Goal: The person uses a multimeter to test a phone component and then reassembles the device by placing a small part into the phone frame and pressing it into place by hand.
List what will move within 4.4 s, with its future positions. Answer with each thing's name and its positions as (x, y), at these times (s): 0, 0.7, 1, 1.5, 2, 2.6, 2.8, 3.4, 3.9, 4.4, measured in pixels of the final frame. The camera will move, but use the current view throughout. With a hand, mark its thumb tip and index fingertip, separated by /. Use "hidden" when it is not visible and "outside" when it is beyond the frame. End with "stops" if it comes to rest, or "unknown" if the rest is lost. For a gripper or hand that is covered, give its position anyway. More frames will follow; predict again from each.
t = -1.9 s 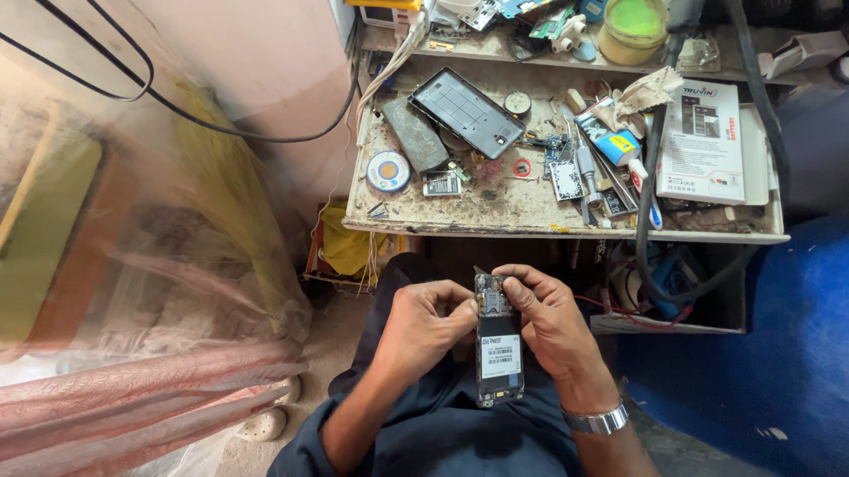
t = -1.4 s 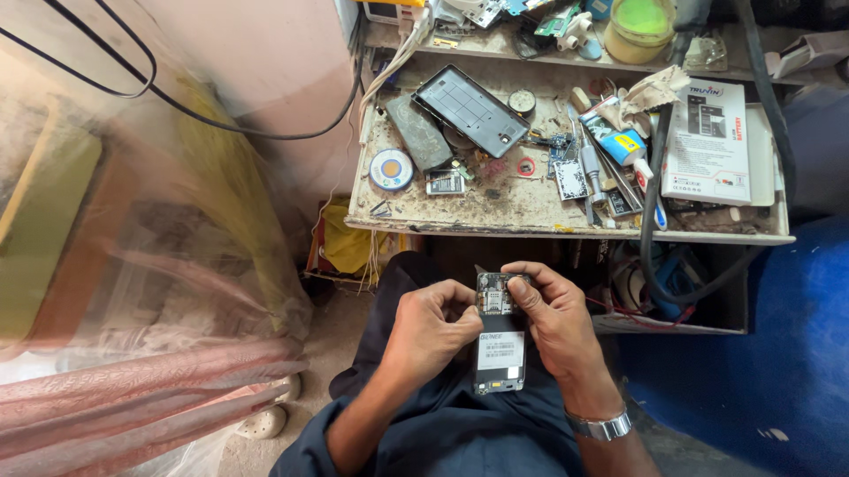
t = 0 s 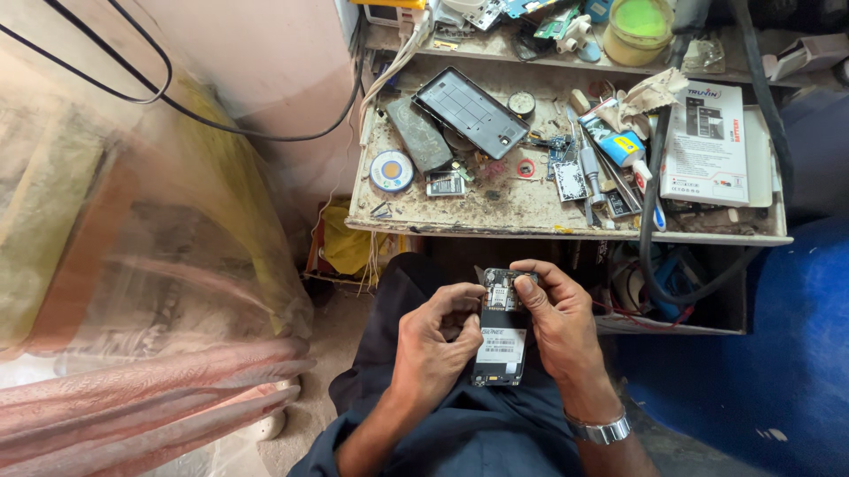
left hand: (479, 316)/(480, 289) (477, 299)/(482, 307) (477, 301)/(475, 305) (475, 302)/(483, 305) (470, 321)/(482, 315) (474, 322)/(474, 299) (476, 315)/(477, 290) (478, 294)/(477, 287) stops
right hand: (522, 282)/(513, 266) (516, 289)/(509, 272) (513, 293)/(507, 275) (516, 288)/(508, 272) (514, 288)/(506, 273) (516, 288)/(510, 273) (514, 289)/(514, 272) (501, 299)/(516, 283) (490, 309)/(505, 292) (493, 311)/(509, 293)

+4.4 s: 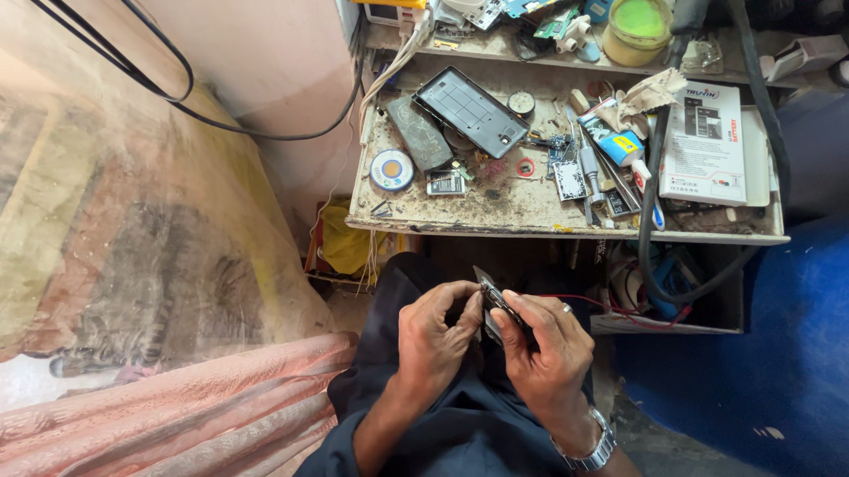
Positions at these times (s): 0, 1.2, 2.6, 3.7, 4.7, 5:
opened black smartphone with exposed board and white label: (496, 313) (495, 316) (501, 332) stops
left hand: (482, 293)/(476, 289) (477, 295)/(468, 288) (481, 315)/(478, 297) (474, 305)/(469, 304) (468, 305)/(471, 299) (466, 311)/(478, 299)
right hand: (493, 310)/(509, 293) (485, 311)/(501, 294) (519, 301)/(520, 281) (505, 307)/(510, 287) (497, 311)/(505, 291) (517, 290)/(509, 277)

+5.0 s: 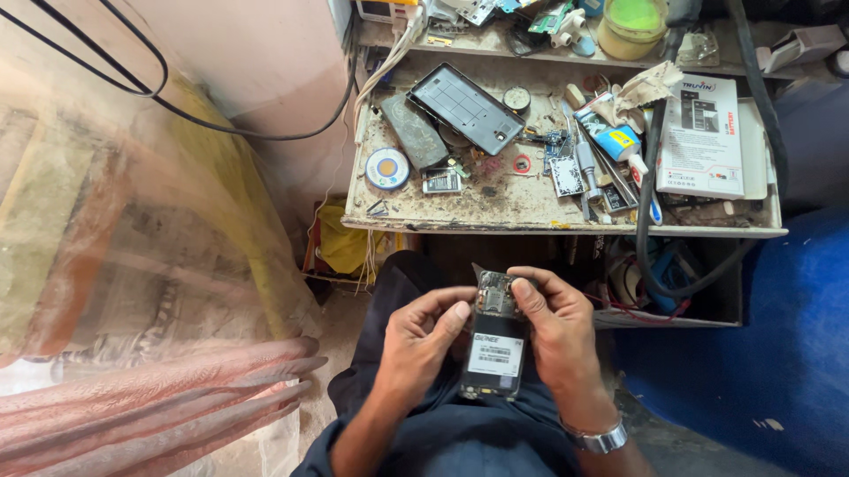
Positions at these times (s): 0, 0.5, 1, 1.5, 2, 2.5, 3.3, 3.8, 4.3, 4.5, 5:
opened black smartphone with exposed board and white label: (496, 334) (497, 338) (494, 336) (448, 325) (440, 311) (450, 292) (446, 304) (448, 307) (449, 308) (449, 310) (450, 330)
small white battery with worn black speckles: (566, 176) (566, 176) (566, 176) (566, 176) (569, 185) (483, 302) (488, 314) (484, 317) (483, 318) (482, 320) (476, 345)
left hand: (465, 308)/(477, 297) (469, 324)/(480, 316) (471, 323)/(482, 313) (448, 322)/(449, 300) (441, 310)/(445, 282) (456, 301)/(456, 268) (472, 320)/(460, 281) (478, 326)/(465, 289) (475, 332)/(464, 291) (474, 333)/(463, 292) (470, 349)/(455, 315)
right hand: (516, 287)/(508, 273) (517, 285)/(506, 274) (514, 286)/(503, 275) (552, 201)/(584, 180) (559, 200)/(587, 173) (479, 321)/(497, 283) (495, 326)/(502, 307) (489, 331)/(501, 318) (489, 333)/(502, 319) (489, 334)/(502, 320) (475, 374)/(493, 312)

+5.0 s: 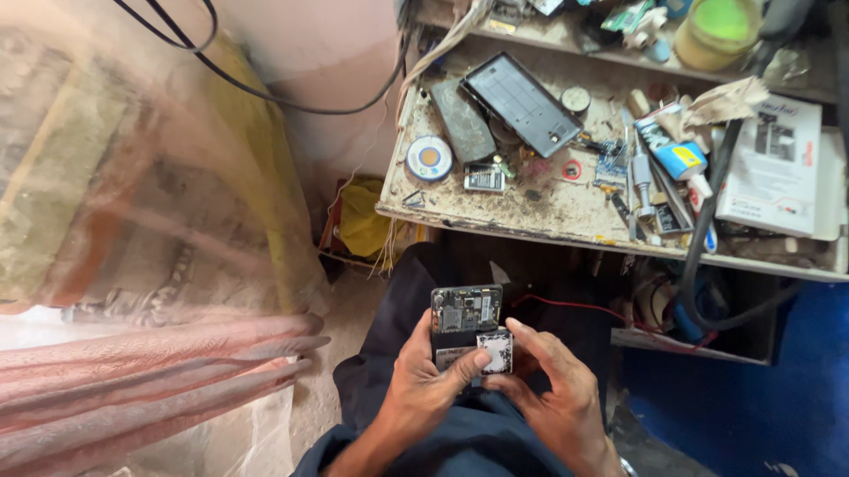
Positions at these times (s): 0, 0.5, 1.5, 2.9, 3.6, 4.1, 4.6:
opened black smartphone with exposed board and white label: (466, 331) (464, 345) (469, 344) (485, 339) (477, 333) (492, 310) (498, 310)
left hand: (485, 353)/(472, 316) (484, 369)/(471, 330) (490, 369)/(481, 335) (493, 371)/(484, 350) (473, 356)/(473, 341) (473, 329)/(470, 311) (468, 329)/(471, 302)
right hand: (487, 379)/(513, 319) (484, 389)/(508, 341) (487, 386)/(511, 338) (488, 377)/(513, 287) (486, 386)/(516, 275) (493, 336)/(512, 264) (496, 336)/(519, 265)

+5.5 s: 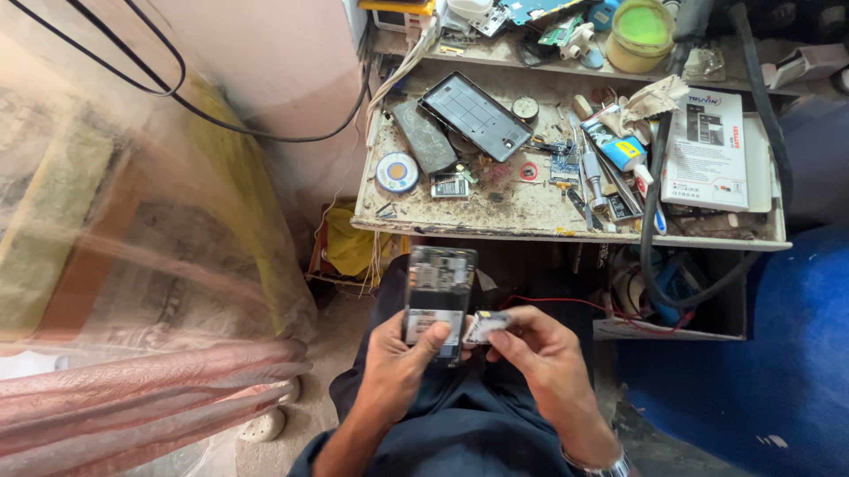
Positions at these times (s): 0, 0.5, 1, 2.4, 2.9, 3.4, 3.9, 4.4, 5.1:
opened black smartphone with exposed board and white label: (438, 305) (414, 314) (418, 315) (442, 323) (441, 324) (440, 322) (437, 320) (436, 341) (438, 339)
small white battery with worn black speckles: (488, 326) hidden hidden (470, 341) (469, 341) (468, 340) (463, 339) (463, 354) (461, 348)
left hand: (448, 325)/(455, 318) (422, 332)/(431, 320) (427, 336)/(435, 322) (462, 363)/(461, 335) (458, 366)/(459, 339) (460, 358)/(460, 335) (453, 353)/(451, 338) (455, 373)/(454, 351) (455, 369)/(453, 352)

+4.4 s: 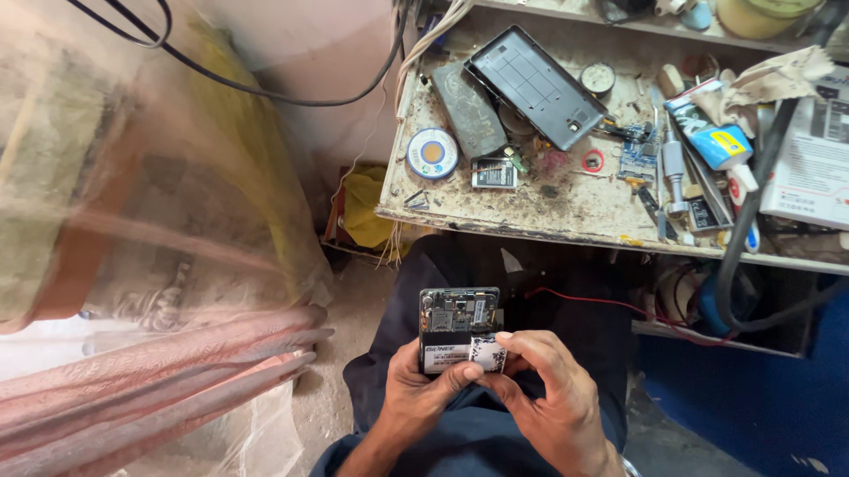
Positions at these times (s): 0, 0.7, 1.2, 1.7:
opened black smartphone with exposed board and white label: (458, 333) (460, 330) (460, 327) (452, 312)
small white battery with worn black speckles: (488, 354) (486, 346) (488, 343) (480, 331)
left hand: (476, 369)/(475, 344) (476, 365)/(475, 344) (482, 364)/(482, 343) (471, 343)/(473, 331)
right hand: (480, 377)/(503, 333) (480, 368)/(502, 325) (488, 364)/(505, 319) (477, 359)/(501, 302)

